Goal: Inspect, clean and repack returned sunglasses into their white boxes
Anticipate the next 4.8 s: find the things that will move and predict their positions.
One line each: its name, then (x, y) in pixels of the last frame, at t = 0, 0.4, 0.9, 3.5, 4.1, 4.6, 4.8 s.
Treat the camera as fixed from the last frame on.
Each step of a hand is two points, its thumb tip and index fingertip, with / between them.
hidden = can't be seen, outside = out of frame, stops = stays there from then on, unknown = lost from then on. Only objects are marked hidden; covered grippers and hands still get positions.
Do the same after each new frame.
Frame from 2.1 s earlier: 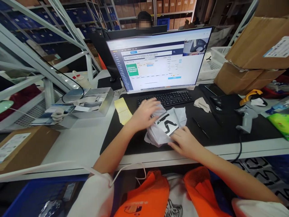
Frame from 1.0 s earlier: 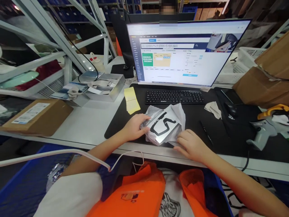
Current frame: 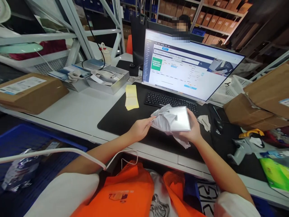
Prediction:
grey plastic mailer bag: (166, 122) (153, 118) hidden (112, 102) (104, 111) (116, 99) (116, 99)
white box sleeve with sunglasses picture: (178, 119) (207, 113) (188, 120) (186, 125) (183, 125) (182, 125) (177, 117)
yellow label sheets: (131, 97) (131, 97) (131, 97) (126, 89) (118, 100) (134, 95) (134, 95)
left hand: (151, 122)/(156, 116) (128, 110)/(130, 112) unknown
right hand: (179, 134)/(185, 109) (234, 118)/(222, 109) (208, 117)/(203, 112) (205, 126)/(202, 117) unknown

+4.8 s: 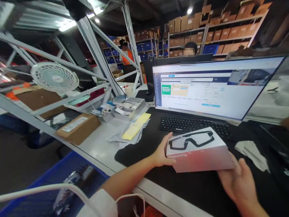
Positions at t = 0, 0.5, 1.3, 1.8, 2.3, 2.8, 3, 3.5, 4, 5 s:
white box sleeve with sunglasses picture: (199, 149) (196, 153) (191, 150) (183, 170) (184, 187) (176, 185) (169, 183) (155, 182) (103, 130) (143, 127)
white inner box tray: hidden hidden (236, 159) (226, 197) (244, 216) (235, 204) (235, 200) (236, 205) (247, 173) (194, 156)
black zippered glasses case: hidden hidden (231, 157) (234, 180) (236, 209) (229, 199) (229, 196) (228, 199) (249, 167) (194, 149)
left hand: (176, 168)/(172, 133) (176, 173)/(172, 136) (171, 163)/(165, 129) (160, 189)/(160, 148) (153, 201)/(154, 162) (147, 194)/(153, 181) (139, 189)/(144, 185) (129, 182)/(131, 179) (92, 144)/(80, 129) (146, 134)/(142, 124)
right hand: (232, 156)/(218, 149) (212, 157)/(207, 152) (235, 154)/(229, 156) (204, 205)/(202, 158) outside/(221, 178) (218, 204)/(214, 175) (222, 206)/(217, 181) (238, 215)/(230, 191) (254, 192)/(252, 167) (209, 169)/(225, 142)

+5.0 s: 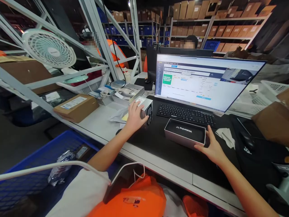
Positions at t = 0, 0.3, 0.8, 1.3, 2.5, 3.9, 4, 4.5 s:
white inner box tray: (185, 134) (185, 129) (180, 130) (185, 122) (178, 121) (178, 121) (178, 121) (180, 117)
black zippered glasses case: (185, 130) (183, 124) (179, 115) hidden (183, 148) (185, 146) (185, 145) (184, 148)
clear lens insert frame: hidden hidden hidden hidden hidden (214, 129) (216, 136) (217, 141)
left hand: (147, 116)/(145, 107) (184, 143)/(186, 132) (179, 123)/(179, 109) unknown
right hand: (195, 143)/(209, 125) (185, 135)/(202, 116) (189, 139)/(204, 122) (188, 138)/(197, 131) (179, 129)/(182, 127) (216, 134)/(218, 137) (216, 137)/(219, 139) (192, 131)/(191, 127)

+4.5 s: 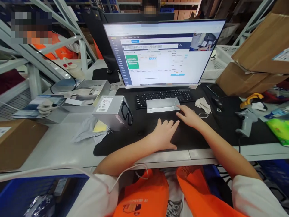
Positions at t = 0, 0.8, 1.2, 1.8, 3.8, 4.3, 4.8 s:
grey drawstring pouch: hidden hidden hidden hidden (241, 101) (213, 117) (208, 114)
left hand: (175, 144)/(178, 122) (181, 141)/(185, 120) (182, 134)/(186, 125) (176, 125)/(180, 123) (171, 146)/(170, 131) (172, 149)/(168, 144) (173, 148)/(171, 128)
right hand: (177, 113)/(175, 109) (187, 132)/(189, 138) (175, 133)/(178, 137) (187, 130)/(194, 134) (213, 107)/(209, 102) (215, 113)/(216, 111) (208, 119)/(205, 118)

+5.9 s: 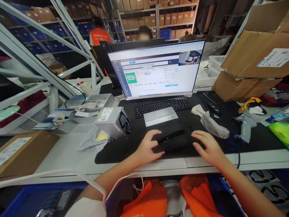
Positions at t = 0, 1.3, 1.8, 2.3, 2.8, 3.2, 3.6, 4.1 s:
black zippered glasses case: (172, 140) (164, 110) (164, 110) (164, 110) (164, 110) hidden hidden hidden
grey drawstring pouch: (214, 125) (175, 125) (157, 130) (160, 134) (155, 126) (165, 115) (164, 110) (159, 113)
left hand: (162, 151)/(156, 152) (177, 137)/(177, 117) (160, 119)/(161, 107) (154, 122)/(147, 125) (159, 119)/(155, 122) (165, 126)/(164, 125) (159, 115)/(159, 105) (150, 112)/(152, 111)
right hand: (195, 143)/(191, 136) (174, 110)/(175, 120) (162, 118)/(159, 117) (169, 119)/(176, 124) (164, 116)/(172, 126) (164, 113)/(164, 114) (173, 103)/(173, 109) (202, 83)/(197, 85)

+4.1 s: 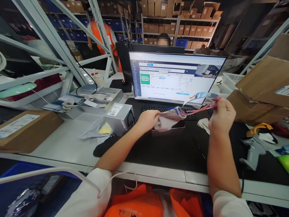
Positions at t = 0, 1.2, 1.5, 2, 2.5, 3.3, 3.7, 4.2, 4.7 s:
grey drawstring pouch: (168, 119) (176, 116) (177, 116) (180, 116) (180, 116) (180, 116) (180, 116) hidden hidden
pink sports sunglasses: (201, 104) (195, 118) (183, 119) (177, 119) (175, 108) (170, 107) (172, 108) (168, 116) (167, 126)
light grey cleaning cloth: (204, 125) (204, 125) (204, 125) (204, 125) (204, 125) (207, 123) (201, 122) (187, 122) (183, 126)
left hand: (158, 115)/(160, 116) (172, 114)/(172, 114) (176, 128)/(176, 118) (164, 116)/(167, 118) (157, 107)/(162, 106) (159, 109)/(160, 104) (170, 119)/(165, 113) (172, 127)/(165, 120) (172, 135)/(162, 130)
right hand: (220, 99)/(213, 100) (212, 110)/(203, 112) (198, 107)/(190, 110) (201, 111)/(201, 124) (193, 119)/(188, 122) (215, 110)/(213, 113) unknown

